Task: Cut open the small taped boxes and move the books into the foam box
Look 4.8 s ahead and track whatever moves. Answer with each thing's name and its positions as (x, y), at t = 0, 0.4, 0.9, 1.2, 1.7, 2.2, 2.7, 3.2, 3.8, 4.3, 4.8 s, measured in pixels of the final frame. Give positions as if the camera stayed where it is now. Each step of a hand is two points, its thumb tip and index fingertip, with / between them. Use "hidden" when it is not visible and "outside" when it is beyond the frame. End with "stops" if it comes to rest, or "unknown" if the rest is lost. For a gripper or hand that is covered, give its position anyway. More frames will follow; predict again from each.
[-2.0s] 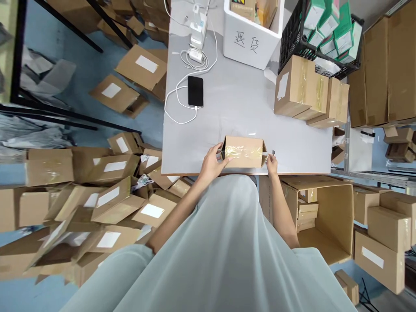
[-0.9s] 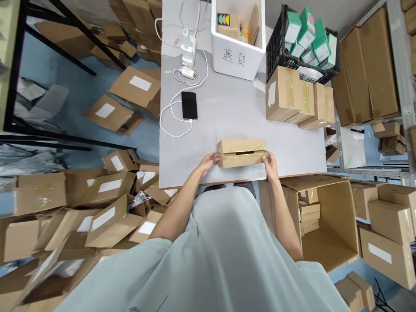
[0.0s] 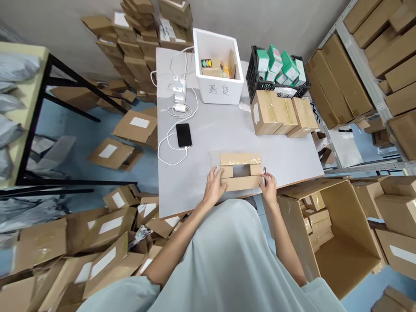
small taped cardboard box: (240, 171) (240, 169) (238, 165) (240, 164) (240, 163) (240, 163) (239, 165) (241, 168) (260, 160) stops
yellow and purple book: hidden hidden hidden hidden hidden hidden hidden hidden (240, 154) (228, 167) (231, 164)
white foam wrapping sheet: hidden hidden hidden (240, 166) (240, 166) (243, 164) (242, 166) (244, 167) (238, 158) (227, 170) (237, 166)
left hand: (226, 183)/(224, 171) (230, 168)/(229, 157) (234, 160)/(230, 145) (219, 159)/(220, 147) (213, 162)/(213, 153) (236, 169)/(240, 160) (238, 167)/(236, 159) (238, 170)/(240, 167) (229, 156)/(227, 152) (220, 174)/(219, 169) (226, 176)/(222, 165)
right hand: (260, 181)/(259, 176) (254, 173)/(254, 165) (250, 170)/(254, 163) (261, 168)/(259, 165) (268, 165)/(272, 163) (252, 169)/(253, 163) (252, 174)/(251, 168) (252, 175)/(252, 168) (254, 167)/(260, 157) (243, 168)/(243, 163) (245, 178)/(240, 173)

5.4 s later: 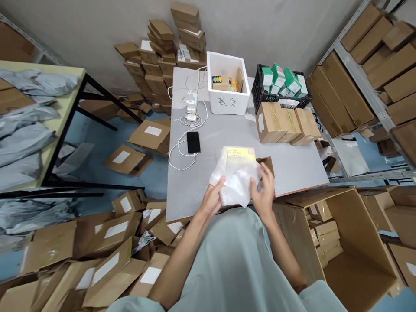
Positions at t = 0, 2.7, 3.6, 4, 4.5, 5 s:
yellow and purple book: (239, 172) (243, 186) (243, 187) (260, 183) (256, 193) (268, 187)
white foam wrapping sheet: (236, 178) (221, 174) (218, 171) (216, 171) (236, 175) (238, 167)
left hand: (226, 176)/(229, 174) (239, 183)/(234, 179) (232, 182)/(230, 177) (221, 178)/(218, 169) (236, 182)/(235, 179) (234, 177)/(232, 178)

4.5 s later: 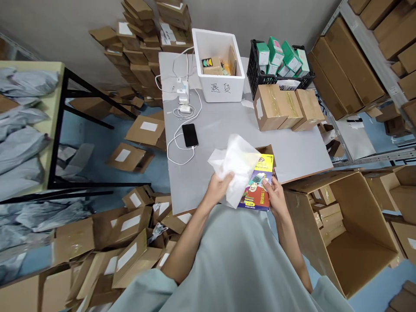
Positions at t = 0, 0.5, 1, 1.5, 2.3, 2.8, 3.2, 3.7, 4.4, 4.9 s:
small taped cardboard box: (266, 152) (266, 152) (266, 152) (246, 160) (213, 167) stops
yellow and purple book: (257, 183) (269, 176) (285, 177) (276, 177) (241, 178) (242, 180) (243, 179) (237, 173) (242, 171) (240, 170)
white foam wrapping sheet: (235, 166) (237, 157) (256, 162) (250, 162) (216, 168) stops
left hand: (235, 174)/(234, 170) (234, 168)/(232, 170) (248, 162)/(252, 162) (241, 170)/(241, 159) (222, 183)/(223, 181) (220, 188)/(223, 183) (224, 185)/(224, 182) (230, 180)/(228, 180) stops
right hand: (263, 179)/(262, 177) (278, 177)/(277, 177) (296, 178)/(294, 180) (285, 176)/(284, 178) (252, 178)/(252, 174) (256, 183)/(254, 176) (257, 181)/(255, 178) (246, 180)/(248, 170) (257, 175)/(253, 174) (256, 171)/(252, 166)

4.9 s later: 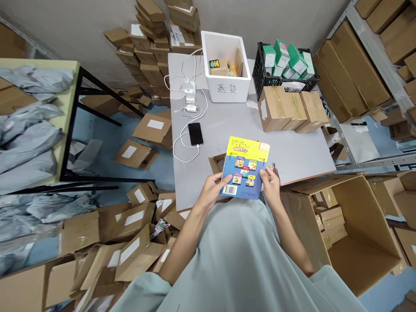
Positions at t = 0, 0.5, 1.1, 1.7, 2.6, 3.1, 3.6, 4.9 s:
yellow and purple book: (244, 168) (255, 165) (258, 174) (264, 154) (280, 138) (277, 129) (279, 141) (274, 141)
left hand: (234, 175)/(235, 178) (245, 180)/(248, 176) (247, 177)/(246, 177) (262, 166)/(258, 165) (281, 146)/(274, 148) (273, 150)/(272, 144) (263, 145)/(256, 142) (262, 148)/(255, 147)
right hand: (260, 169)/(256, 165) (245, 181)/(249, 169) (272, 179)/(266, 174) (276, 170)/(273, 159) (293, 137)/(284, 137) (275, 149)/(271, 137) (292, 144)/(284, 147) (288, 146)/(278, 143)

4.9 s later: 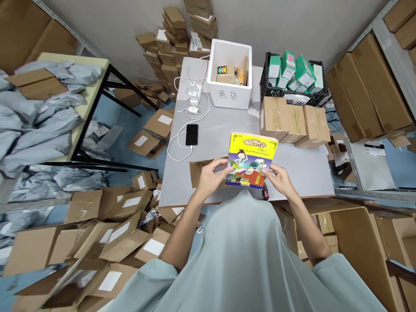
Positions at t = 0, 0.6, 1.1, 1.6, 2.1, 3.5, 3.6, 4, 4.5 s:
yellow and purple book: (250, 160) (251, 165) (250, 167) (247, 163) (248, 176) (251, 168) stops
left hand: (233, 168)/(230, 163) (234, 165)/(234, 162) (232, 164)/(234, 160) (235, 169)/(229, 157) (234, 171)/(231, 168) (238, 169)/(237, 168) (242, 172)/(238, 172) (242, 174)/(240, 173) (241, 175)/(241, 173)
right hand: (261, 169)/(257, 162) (272, 160)/(254, 167) (274, 158)/(257, 164) (260, 169)/(258, 159) (261, 171)/(257, 176) (262, 171)/(259, 165) (263, 171)/(260, 165) stops

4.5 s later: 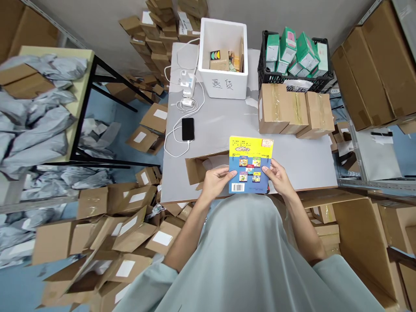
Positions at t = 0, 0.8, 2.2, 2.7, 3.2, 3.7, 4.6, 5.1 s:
left hand: (238, 172)/(238, 169) (239, 175)/(237, 171) (239, 176)/(237, 173) (237, 172)/(236, 167) (236, 167)/(231, 157) (237, 169)/(234, 166) (238, 166)/(236, 159) (230, 153)/(238, 155)
right hand: (263, 167)/(258, 161) (261, 168)/(257, 163) (260, 170)/(257, 165) (251, 172)/(256, 157) (262, 167)/(258, 164) (260, 171)/(257, 166) (266, 164)/(268, 154) (266, 159)/(261, 162)

